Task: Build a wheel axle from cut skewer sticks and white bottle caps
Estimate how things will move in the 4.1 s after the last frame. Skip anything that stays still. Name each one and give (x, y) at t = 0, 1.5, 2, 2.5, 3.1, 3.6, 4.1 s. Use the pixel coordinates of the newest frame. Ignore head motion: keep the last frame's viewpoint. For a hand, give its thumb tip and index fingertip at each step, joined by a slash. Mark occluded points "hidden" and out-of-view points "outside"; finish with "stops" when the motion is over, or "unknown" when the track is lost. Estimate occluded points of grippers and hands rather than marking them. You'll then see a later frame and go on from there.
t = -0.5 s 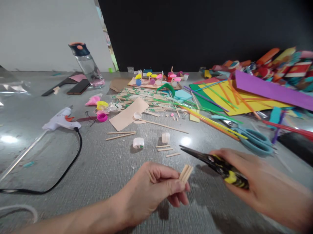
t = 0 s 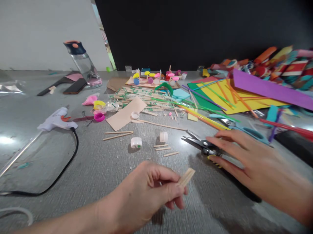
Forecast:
black and yellow snips: (218, 152) (211, 151) (211, 151) (211, 151) (221, 154) (226, 175) (218, 176)
bunch of short wooden skewer sticks: (185, 179) (172, 173) (175, 167) (177, 169) stops
left hand: (188, 188)/(185, 208) (173, 176)/(169, 186) (178, 172)/(184, 180) (181, 176)/(186, 189) (184, 173)/(189, 184) (184, 175)/(189, 186) (183, 176)/(187, 190)
right hand: (213, 161)/(207, 145) (175, 175)/(178, 183) (179, 165)/(180, 173) (195, 146)/(193, 147) (228, 164)/(224, 147) (233, 191)/(220, 155) (225, 191)/(210, 154)

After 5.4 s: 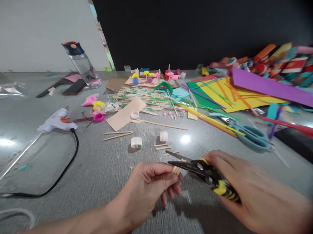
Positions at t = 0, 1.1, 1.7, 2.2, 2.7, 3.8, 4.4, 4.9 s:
black and yellow snips: (212, 176) (208, 176) (209, 175) (209, 178) (210, 178) (209, 179) (221, 147) (220, 147)
bunch of short wooden skewer sticks: (176, 172) (176, 173) (178, 174) (179, 177) (182, 176) (182, 179) (177, 171) (180, 179)
left hand: (181, 174)/(181, 190) (185, 177)/(179, 195) (188, 179)/(183, 198) (190, 181)/(182, 197) (191, 183)/(182, 200) (188, 185)/(181, 200) (185, 177)/(186, 189) (179, 182)/(183, 203)
right hand: (224, 185)/(204, 163) (221, 185)/(200, 163) (222, 185)/(202, 167) (220, 187)/(201, 168) (223, 188)/(202, 166) (221, 187)/(204, 170) (215, 152)/(220, 142) (181, 177)/(181, 194)

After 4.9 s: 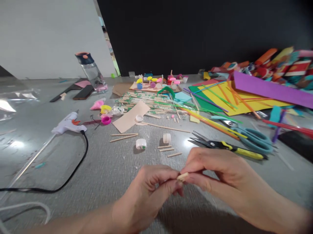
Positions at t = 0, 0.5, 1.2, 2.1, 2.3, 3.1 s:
bunch of short wooden skewer sticks: (182, 177) (180, 166) (182, 172) (176, 167) (173, 174) (161, 178)
left hand: (181, 181)/(185, 201) (175, 166)/(185, 163) (180, 177)/(178, 191) (178, 172)/(180, 181) (174, 177)/(174, 191) (155, 184)/(156, 185)
right hand: (183, 175)/(183, 189) (182, 164)/(183, 172) (180, 172)/(182, 181) (179, 169)/(184, 184) (176, 176)/(182, 192) (171, 180)/(170, 184)

